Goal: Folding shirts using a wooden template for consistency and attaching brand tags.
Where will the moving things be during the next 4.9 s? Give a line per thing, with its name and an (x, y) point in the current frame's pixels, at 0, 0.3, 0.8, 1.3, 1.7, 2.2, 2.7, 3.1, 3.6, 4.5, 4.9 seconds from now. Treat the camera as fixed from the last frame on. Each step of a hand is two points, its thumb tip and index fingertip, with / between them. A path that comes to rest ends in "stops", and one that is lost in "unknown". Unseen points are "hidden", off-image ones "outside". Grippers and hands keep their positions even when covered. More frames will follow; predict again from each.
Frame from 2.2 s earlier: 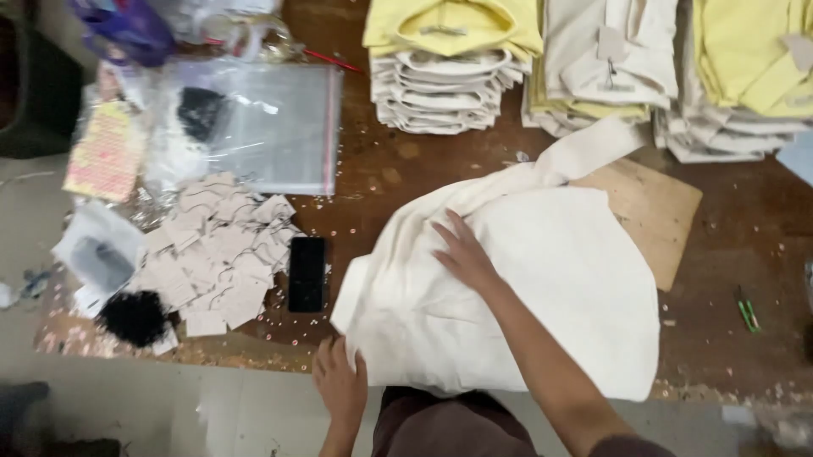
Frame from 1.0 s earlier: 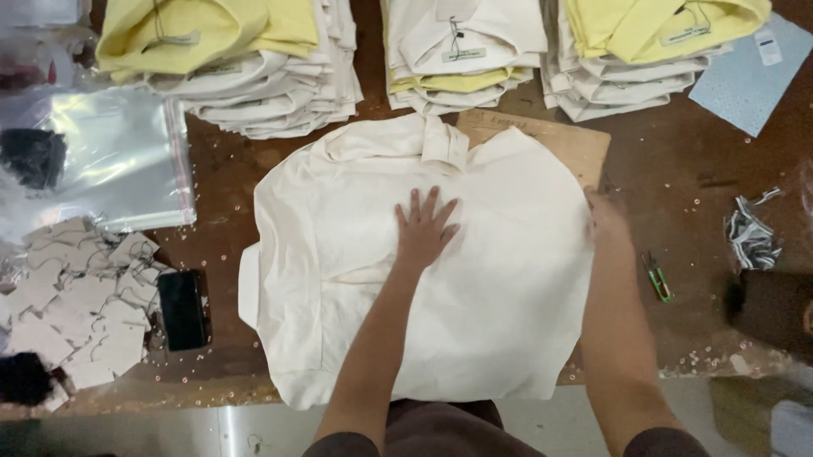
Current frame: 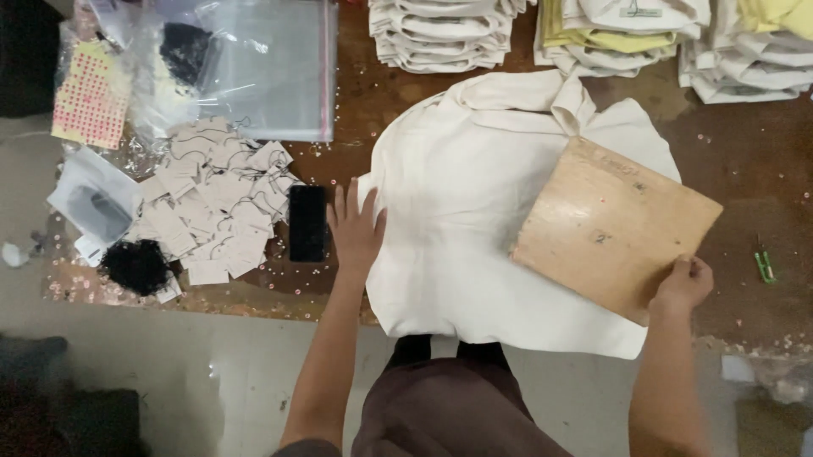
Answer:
white long-sleeved shirt: (508, 222) (508, 222) (508, 222) (527, 219) (540, 205) (533, 200) (533, 199) (540, 205) (533, 187) (516, 225) (522, 228)
wooden folding board: (616, 228) (431, 240) (410, 222) (364, 223) stops
left hand: (384, 213)/(373, 193) (338, 275)/(340, 264) (335, 279)/(328, 269) (414, 356)/(413, 342) (401, 240)/(399, 237) (374, 308)/(356, 300) (445, 264)/(443, 248) (426, 240)/(419, 229) (446, 113)/(421, 94) (416, 211)/(409, 207) (387, 222)/(396, 222)
right hand: (676, 262)/(684, 262) (500, 243)/(505, 233) (561, 320)/(572, 310) (596, 351)/(570, 347) (641, 292)/(627, 283) (537, 297)/(553, 278) (561, 182)/(560, 160) (614, 250)/(616, 236) (612, 120)/(616, 97) (510, 81)/(531, 80) (534, 315)/(520, 324)

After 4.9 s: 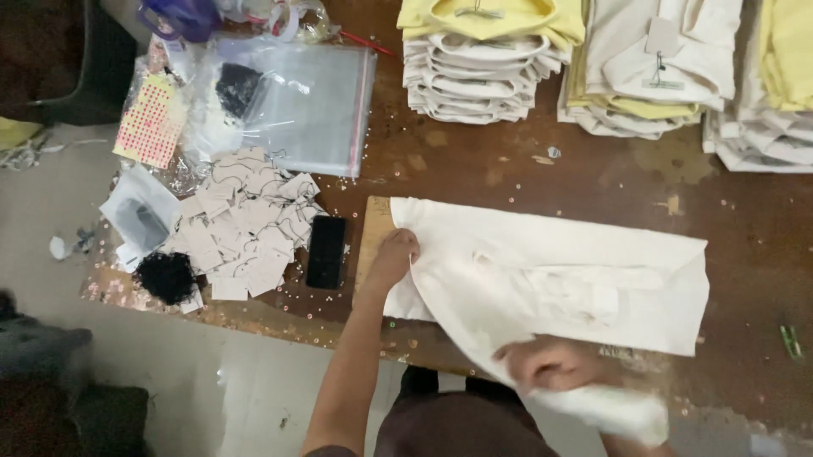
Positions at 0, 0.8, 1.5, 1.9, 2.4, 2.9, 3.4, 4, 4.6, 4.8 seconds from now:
white long-sleeved shirt: (533, 279) (532, 283) (520, 310) (505, 288) (465, 271) (445, 254) (444, 251) (452, 268) (477, 260) (464, 265)
wooden folding board: (375, 235) (375, 235) (375, 235) (375, 235) (375, 235) (375, 235) (375, 235) (375, 235) (531, 339) (532, 343)
left hand: (401, 258)/(410, 260) (438, 283)/(438, 278) (404, 195)/(388, 200) (504, 258)/(498, 242) (657, 357)/(656, 316) (594, 320)/(578, 317) (622, 351)/(574, 305) (370, 324)/(365, 325) (435, 369)/(436, 369) (459, 378)/(460, 369)
right hand: (534, 376)/(519, 384) (499, 190)/(502, 148) (648, 262)/(670, 251) (633, 274)/(639, 255) (674, 264)/(683, 250) (625, 255)/(608, 246) (602, 281)/(587, 286) (390, 227)/(385, 215) (494, 233)/(481, 222) (491, 276)/(485, 275)

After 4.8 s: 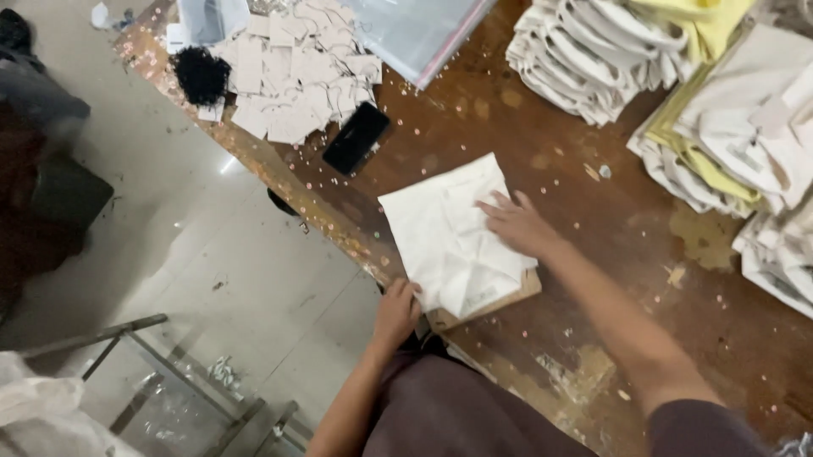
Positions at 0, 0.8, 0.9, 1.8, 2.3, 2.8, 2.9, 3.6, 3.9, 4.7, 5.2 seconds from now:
white long-sleeved shirt: (457, 237) (455, 206) (454, 212) (464, 192) (482, 219) (482, 219) (482, 219) (472, 203) (475, 189) (477, 198) (478, 198)
wooden folding board: (495, 302) (596, 305) (631, 315) (658, 305) stops
paper brand tag with black string: hidden hidden hidden hidden hidden (412, 144) (443, 177) (509, 272) (532, 306) (498, 294) (502, 294)
left hand: (414, 299)/(420, 292) (463, 291)/(448, 291) (466, 289)/(456, 287) (317, 76)/(313, 66) (332, 49)/(334, 35) (423, 148)/(419, 145) (457, 180)/(453, 177) (481, 281)/(489, 265) (470, 250)/(482, 239) (479, 245)/(484, 245) (483, 207)/(483, 205)
right hand: (496, 227)/(490, 224) (632, 364)/(632, 363) (662, 368)/(673, 377) (395, 168)/(420, 151) (411, 171)/(431, 157) (464, 231)/(488, 210) (465, 229)/(497, 203) (588, 270)/(580, 279) (496, 282)/(500, 279) (471, 257)/(471, 249) (483, 276)/(483, 260)

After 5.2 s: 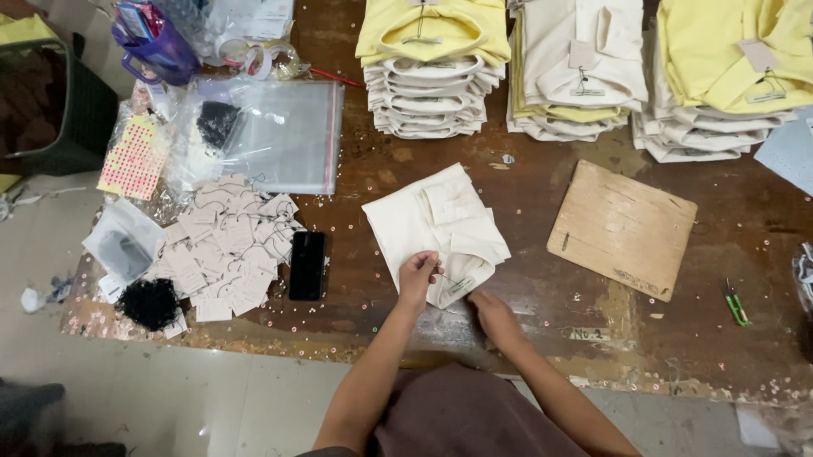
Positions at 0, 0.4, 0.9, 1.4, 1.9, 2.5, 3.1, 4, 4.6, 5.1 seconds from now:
white long-sleeved shirt: (436, 232) (438, 233) (437, 232) (437, 231) (436, 230) (431, 236) outside outside stops
paper brand tag with black string: (502, 307) (504, 305) (477, 318) (470, 317) (468, 294) (427, 262) outside outside hidden hidden
left hand: (436, 255)/(435, 252) (448, 272)/(433, 248) (464, 285)/(466, 260) (460, 282)/(464, 258) (451, 275)/(450, 266) (415, 259)/(390, 270) outside (380, 317)/(373, 308) outside outside
right hand: (477, 305)/(467, 293) (476, 313)/(474, 303) (471, 289)/(468, 284) (469, 288)/(466, 285) (462, 302)/(478, 291) (450, 217)/(478, 207) outside (410, 299)/(409, 289) outside outside

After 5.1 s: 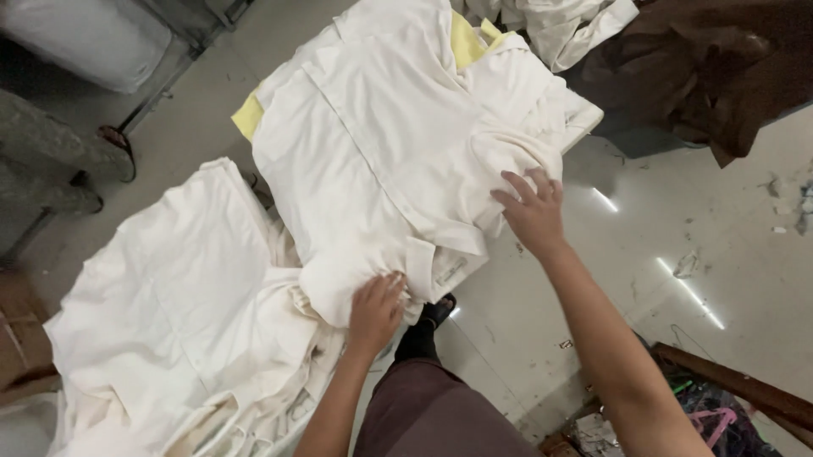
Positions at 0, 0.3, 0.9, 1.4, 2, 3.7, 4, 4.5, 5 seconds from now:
white long-sleeved shirt: (387, 159) (412, 167) outside outside outside outside outside outside outside
left hand: (396, 301)/(400, 279) (398, 299)/(408, 285) outside outside outside outside outside outside outside
right hand: (510, 210)/(496, 197) (574, 246)/(565, 238) outside outside outside unknown

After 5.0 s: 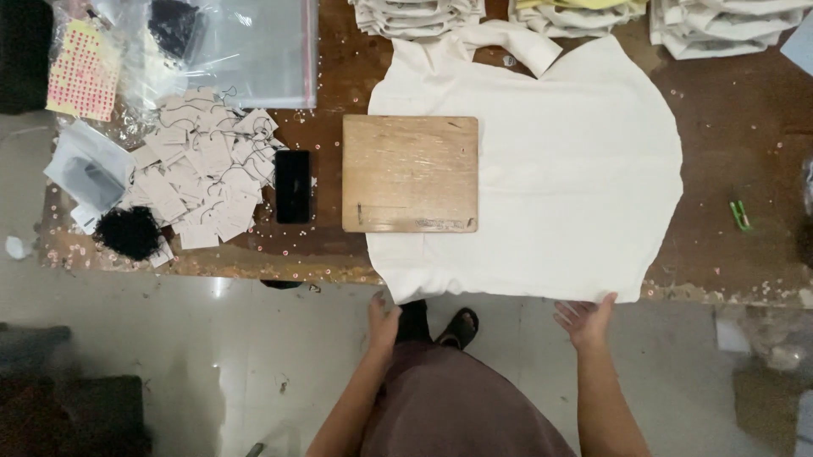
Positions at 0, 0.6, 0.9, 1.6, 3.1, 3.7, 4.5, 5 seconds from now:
white long-sleeved shirt: (523, 171) (539, 144) (531, 149) (526, 135) (517, 169) (524, 165) (512, 169) (513, 172)
left hand: (394, 306)/(384, 295) (400, 174)/(363, 150) (355, 199)/(341, 187) (438, 200)/(438, 187) (406, 166)/(403, 161) (388, 163)/(398, 166) (414, 194)/(402, 176) (521, 178)/(506, 163)
right hand: (617, 292)/(587, 299) (634, 219)/(615, 216) (582, 233)/(598, 226) (548, 70)/(557, 66) (605, 135)/(614, 125) (602, 183)/(616, 194) (414, 131)/(417, 111) (689, 163)/(710, 144)

